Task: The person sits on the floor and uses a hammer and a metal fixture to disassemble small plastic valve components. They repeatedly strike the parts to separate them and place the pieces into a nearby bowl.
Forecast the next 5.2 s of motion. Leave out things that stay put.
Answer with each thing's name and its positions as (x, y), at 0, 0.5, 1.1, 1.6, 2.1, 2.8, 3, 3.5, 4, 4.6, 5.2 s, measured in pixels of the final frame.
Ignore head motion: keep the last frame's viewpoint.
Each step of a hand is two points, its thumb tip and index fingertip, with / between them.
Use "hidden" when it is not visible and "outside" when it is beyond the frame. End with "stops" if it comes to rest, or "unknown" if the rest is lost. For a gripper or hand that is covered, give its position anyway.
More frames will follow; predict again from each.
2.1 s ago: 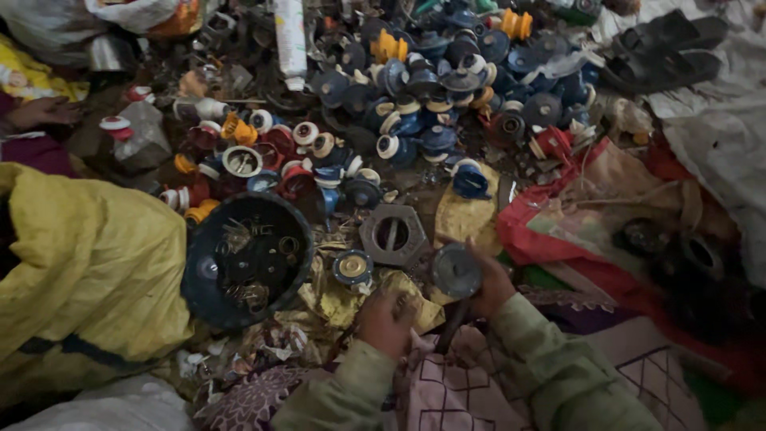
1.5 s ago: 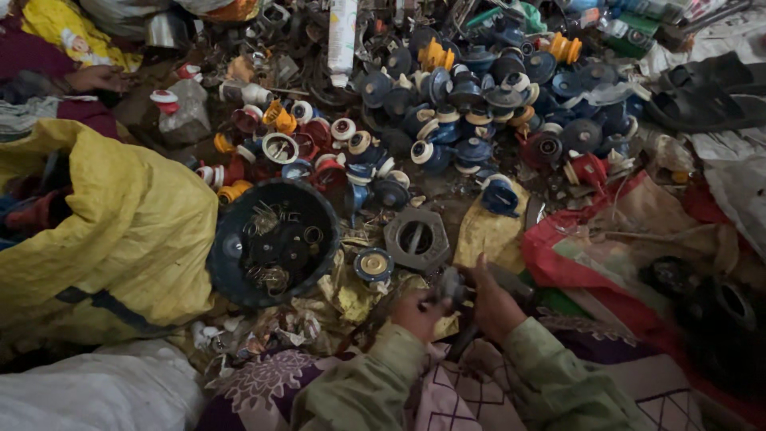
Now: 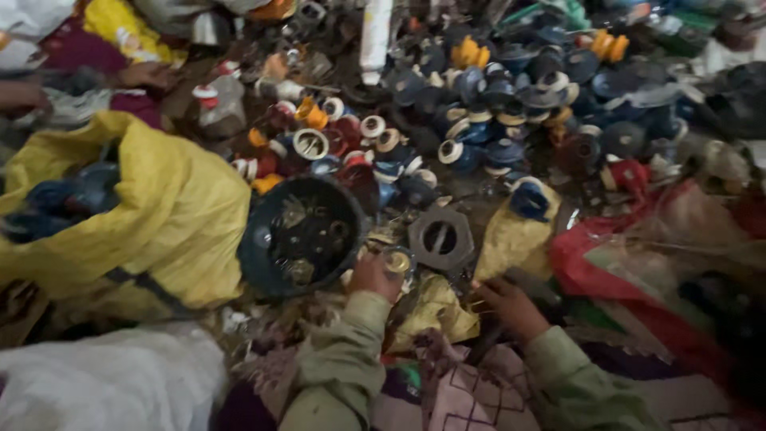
blue plastic valve housing: (396, 262) (397, 263) (491, 292) (501, 289) (493, 291) (487, 297) (489, 297) (477, 300) (480, 301) (478, 308) (472, 299)
round brass disc: (396, 261) (394, 262) (488, 292) (499, 288) (488, 292) (481, 297) (483, 298) (471, 301) (475, 300) (474, 310) (466, 299)
left hand: (400, 271)/(384, 257) (411, 281)/(375, 236) (491, 334)/(460, 243) (480, 337)/(452, 247) (479, 291)/(476, 264) (480, 288)/(478, 266) (480, 289)/(476, 271) (465, 285)/(460, 277) (468, 286)/(466, 269) (467, 297)/(467, 277) (457, 283)/(450, 274)
right hand: (478, 287)/(471, 292) (467, 290)/(464, 302) (516, 260)/(475, 271) (530, 261)/(490, 267) (516, 262)/(478, 274) (504, 270)/(472, 278) (504, 269)/(475, 277) (497, 275)/(472, 281) (498, 278)/(474, 282) (496, 281)/(472, 286) (492, 279)/(469, 286)

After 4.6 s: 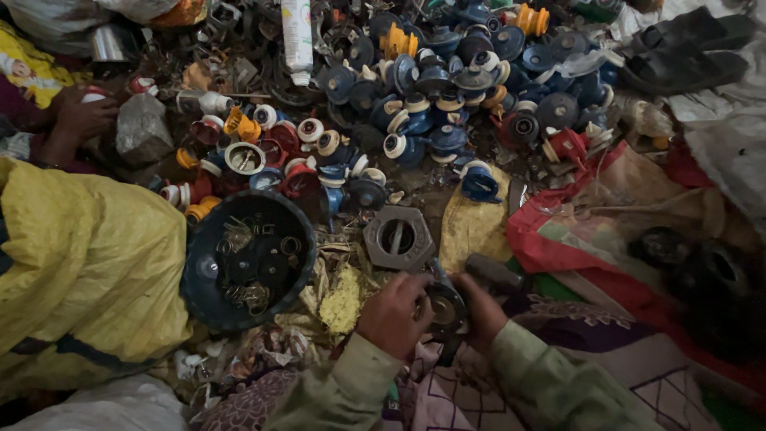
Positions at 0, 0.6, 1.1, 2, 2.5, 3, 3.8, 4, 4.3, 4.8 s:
blue plastic valve housing: (442, 309) (435, 300) (440, 301) (437, 291) (464, 274) (465, 272) (484, 272) (481, 275) (506, 254) (495, 261)
round brass disc: (439, 310) (430, 299) (437, 301) (427, 290) hidden hidden (262, 264) stops
gray rubber diaphragm: hidden hidden hidden (432, 291) (407, 293) hidden hidden hidden hidden hidden
left hand: (428, 302)/(425, 280) (416, 288)/(408, 280) (414, 283)/(402, 276) (439, 317)/(429, 306) (390, 299)/(400, 278) (176, 265)/(188, 265) (364, 329)/(359, 324) (367, 327)/(360, 325) (368, 333)/(358, 335) (373, 326)/(361, 336)
right hand: (458, 276)/(435, 284) (453, 275)/(432, 284) (459, 274)/(435, 281) (456, 274)/(438, 287) (485, 259)/(456, 263) (451, 299)/(452, 268) (506, 258)/(477, 266) (506, 260)/(478, 264) (527, 246)/(499, 243) (522, 246)/(488, 241)

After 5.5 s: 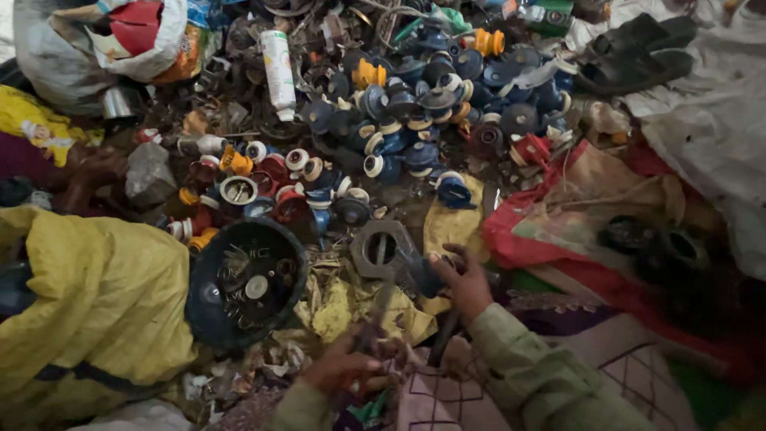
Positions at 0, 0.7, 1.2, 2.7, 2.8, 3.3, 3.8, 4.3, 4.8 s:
blue plastic valve housing: (429, 274) (426, 280) (348, 270) (338, 274) (318, 277) (370, 264) (356, 264) (375, 264) (392, 295)
short-handled steel hammer: (450, 317) (450, 317) (456, 297) (385, 281) (392, 271) (389, 261) (367, 262) (404, 209) (414, 255)
metal pliers: (371, 326) (404, 321) (337, 311) hidden hidden (354, 297) (349, 292) (359, 295) (355, 304)
left hand: (362, 359)/(380, 340) (413, 362)/(390, 337) (360, 339)/(340, 331) (356, 329)/(349, 330) (347, 327)/(336, 328) (368, 315)/(365, 323) (371, 314)/(363, 316) (370, 317)/(366, 324) (384, 334)/(379, 315)
right hand: (437, 259)/(443, 248) (441, 261)/(443, 261) (451, 275)/(449, 269) (401, 309)/(421, 299) (405, 309)/(427, 303) (396, 307)/(405, 302) (378, 296)/(400, 302) (391, 279)/(412, 267) (416, 284)/(434, 291)

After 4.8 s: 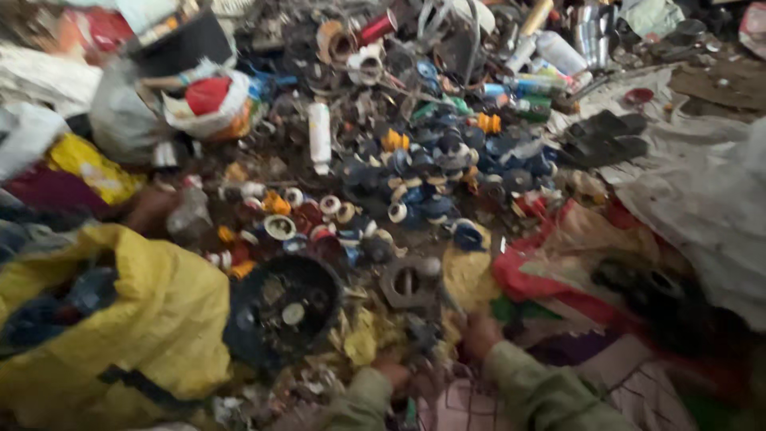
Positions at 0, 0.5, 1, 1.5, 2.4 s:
blue plastic valve housing: (421, 330) (407, 306) (405, 320) (416, 295) (394, 278)
short-handled steel hammer: (444, 291) (486, 314) stops
metal pliers: (395, 332) (396, 337) (393, 349) (404, 336) (380, 319)
left hand: (416, 367)/(408, 351) (406, 368)/(390, 349) (386, 375)/(383, 349) (392, 361)/(387, 325) (388, 357)/(366, 325)
right hand: (447, 316)/(462, 325) (468, 308)/(473, 320) stops

